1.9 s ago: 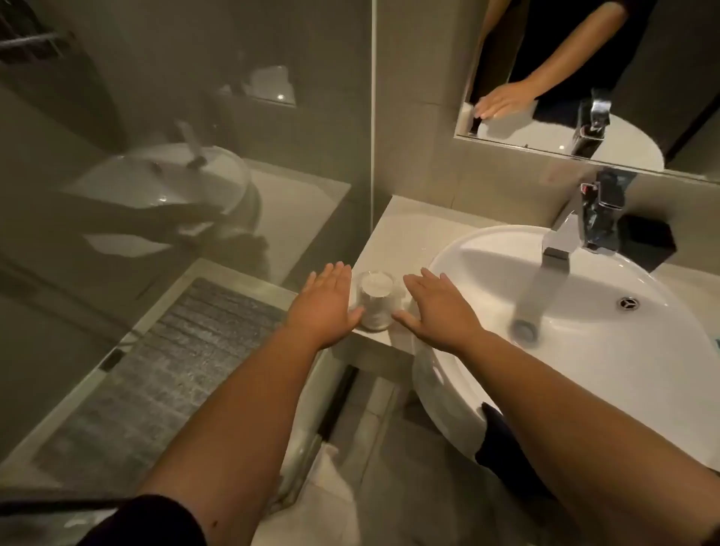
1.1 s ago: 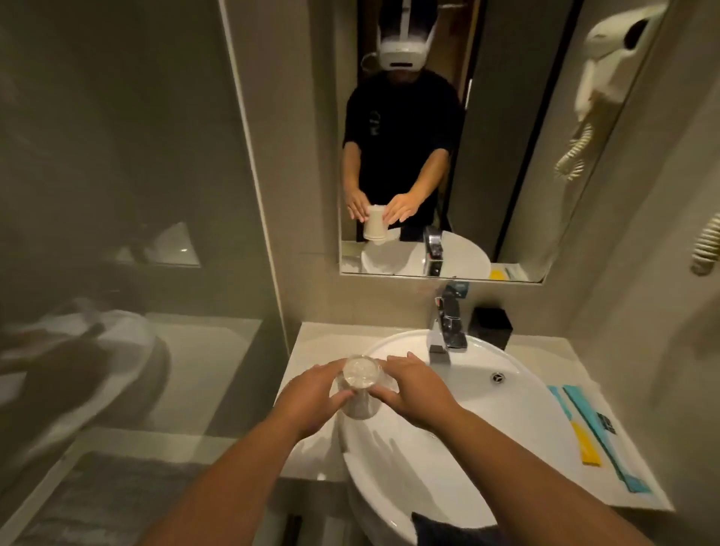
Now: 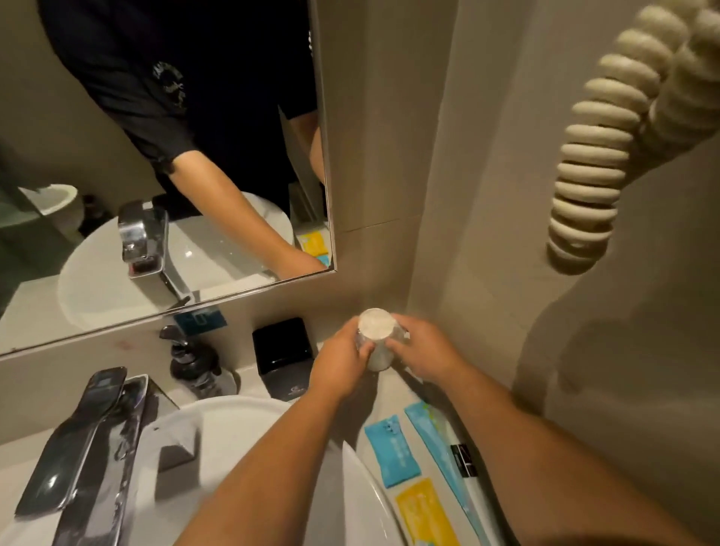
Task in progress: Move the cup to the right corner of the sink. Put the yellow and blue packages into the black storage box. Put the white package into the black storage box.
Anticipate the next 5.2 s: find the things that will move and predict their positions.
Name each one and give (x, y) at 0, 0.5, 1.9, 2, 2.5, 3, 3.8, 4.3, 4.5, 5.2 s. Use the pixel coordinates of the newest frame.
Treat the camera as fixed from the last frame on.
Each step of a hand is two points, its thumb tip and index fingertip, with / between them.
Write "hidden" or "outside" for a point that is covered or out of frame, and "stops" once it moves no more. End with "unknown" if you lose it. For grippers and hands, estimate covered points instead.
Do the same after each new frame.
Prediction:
small yellow packet: (426, 514) (426, 514) (370, 445) (361, 441) (285, 337) (283, 353) stops
small blue packet: (391, 449) (391, 449) (353, 405) (353, 393) (283, 311) (279, 338) hidden hidden hidden hidden
long white package with black label: (469, 473) (469, 473) hidden hidden hidden hidden hidden (459, 450) (457, 452) (384, 359)
left hand: (372, 342)/(370, 318) (371, 351)/(356, 327) (357, 433)/(350, 436) (343, 417)/(337, 429) (264, 317)/(267, 305) (260, 336)/(261, 344) (286, 396)/(259, 368) (293, 429)/(257, 387) (295, 428)/(257, 387) (277, 409)/(267, 381)
right hand: (387, 345)/(379, 322) (394, 337)/(407, 307) (382, 434)/(378, 429) (372, 429)/(373, 410) (294, 309)/(289, 306) (290, 332)/(290, 337) (370, 350)/(363, 358) (471, 489)/(468, 469) (463, 486)/(471, 466) (392, 345)/(383, 350)

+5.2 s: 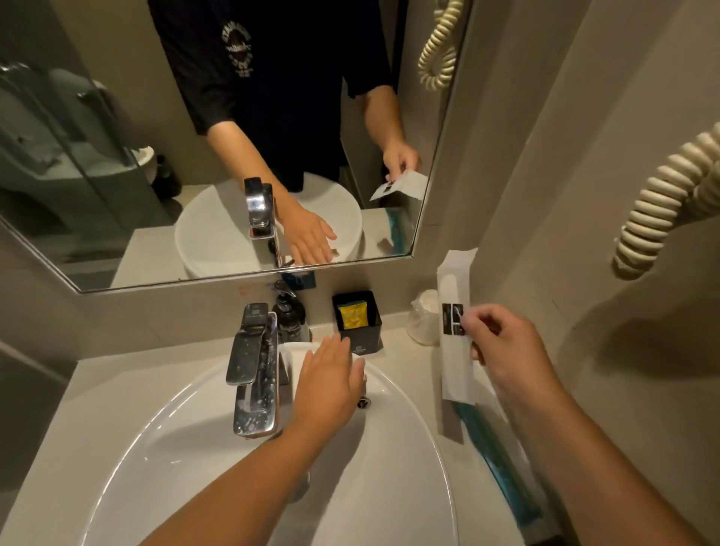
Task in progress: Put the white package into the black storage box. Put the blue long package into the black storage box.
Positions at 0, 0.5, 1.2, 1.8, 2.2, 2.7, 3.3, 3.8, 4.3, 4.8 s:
long white package with black label: (456, 326) (355, 271) (359, 302) (359, 302) (359, 302) hidden hidden hidden hidden hidden
long blue package: (495, 462) hidden hidden (470, 415) (463, 376) (380, 251) (358, 289) stops
left hand: (359, 354)/(348, 333) (346, 279)/(353, 281) (355, 327)/(357, 333) (364, 397)/(354, 364) (366, 398)/(361, 362) (359, 267)/(359, 259) (352, 299)/(353, 306) (349, 295)/(339, 289) (379, 431)/(356, 370) outside
right hand: (464, 316)/(457, 319) (363, 277)/(360, 282) (397, 292)/(394, 294) (480, 420)/(485, 421) (460, 360)/(468, 376) (382, 245)/(383, 257) (362, 296)/(358, 299) (381, 290)/(383, 284) (414, 410)/(425, 357) outside/(408, 534)

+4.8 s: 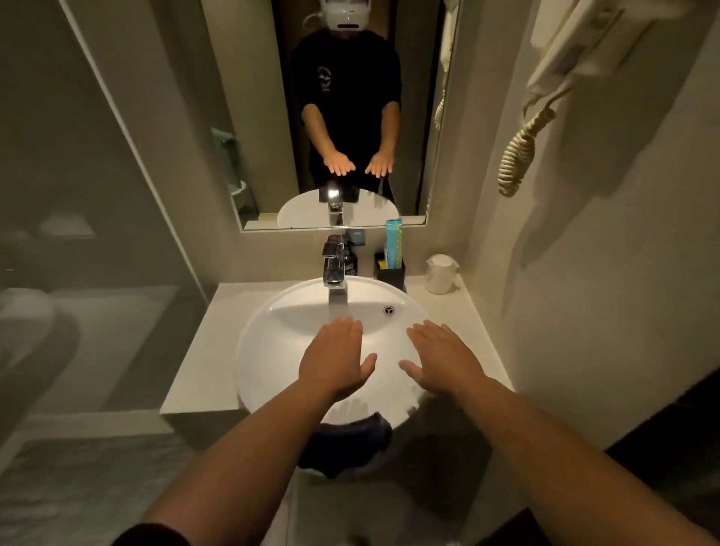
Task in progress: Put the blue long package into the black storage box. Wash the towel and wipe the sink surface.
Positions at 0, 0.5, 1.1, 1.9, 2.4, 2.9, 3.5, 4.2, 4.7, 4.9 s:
dark navy towel: (347, 445) (347, 445) (348, 447) (347, 433) (293, 389) (245, 337) (195, 310) (237, 312) (199, 420) (213, 430)
left hand: (377, 352)/(361, 326) (321, 425)/(308, 406) (329, 457)/(320, 427) (328, 435)/(325, 430) (278, 396)/(278, 383) (219, 341)/(216, 339) (185, 299)/(188, 297) (226, 311)/(234, 298) (185, 422)/(198, 395) (187, 433)/(196, 418)
right hand: (397, 360)/(406, 329) (364, 436)/(369, 398) (350, 461)/(357, 424) (363, 431)/(355, 421) (291, 373)/(287, 362) (235, 324)/(234, 321) (293, 323)/(296, 301) (293, 320)/(295, 299) (298, 327)/(294, 299) (298, 326)/(293, 299)

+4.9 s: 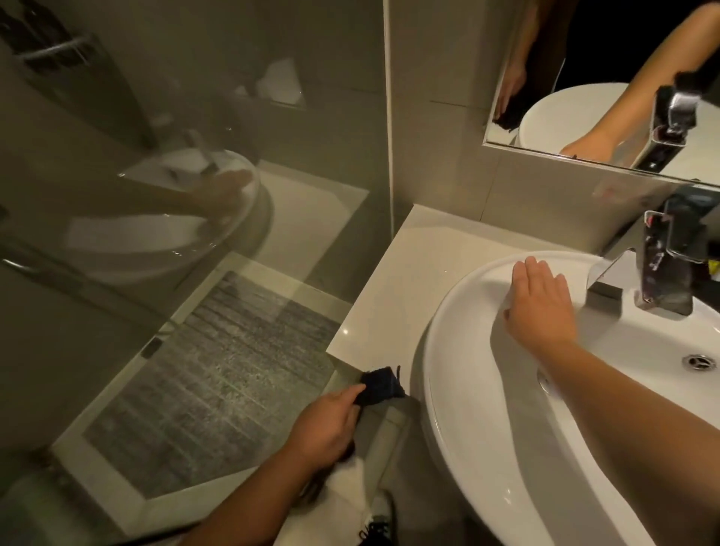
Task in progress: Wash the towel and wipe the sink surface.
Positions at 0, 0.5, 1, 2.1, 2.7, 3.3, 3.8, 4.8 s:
dark navy towel: (375, 390) (375, 286) (471, 237) (396, 418) (398, 251) (495, 247) (397, 321) (505, 515)
left hand: (355, 400)/(366, 381) (369, 272)/(381, 271) (467, 247)/(482, 238) (382, 419)/(397, 408) (393, 243)/(405, 239) (491, 262)/(515, 252) (402, 341)/(421, 325) outside/(532, 489)
right hand: (517, 312)/(523, 269) (515, 318)/(524, 276) (507, 305)/(524, 270) (509, 317)/(523, 266) (507, 315)/(523, 269) (509, 309)/(521, 276) (506, 314)/(523, 268) (529, 488)/(487, 504)

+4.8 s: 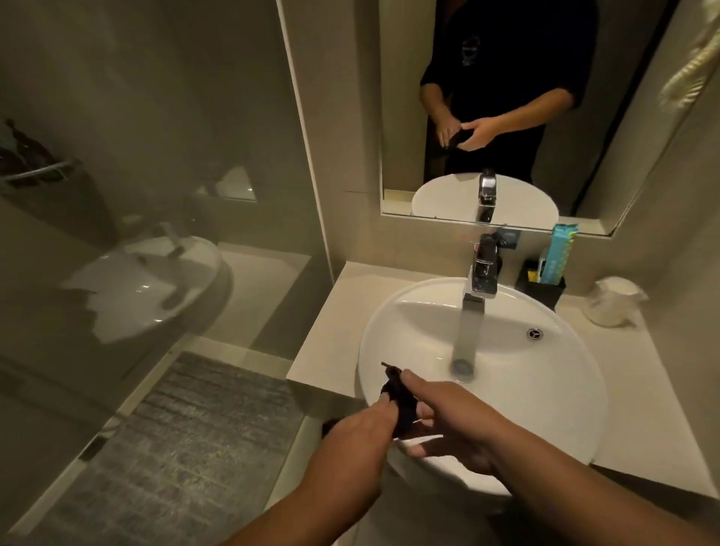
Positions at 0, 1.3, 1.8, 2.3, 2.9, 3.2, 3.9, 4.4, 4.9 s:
dark navy towel: (397, 405) outside outside outside outside outside outside (468, 472) (464, 479)
left hand: (388, 445)/(409, 387) outside/(466, 537) (423, 538)/(425, 520) outside/(433, 542) outside outside (417, 509)/(425, 497) (433, 425)/(427, 410) (448, 486)/(451, 456)
right hand: (399, 374)/(388, 404) outside outside outside outside outside outside/(536, 541) (513, 442)/(512, 425) (475, 502)/(474, 460)

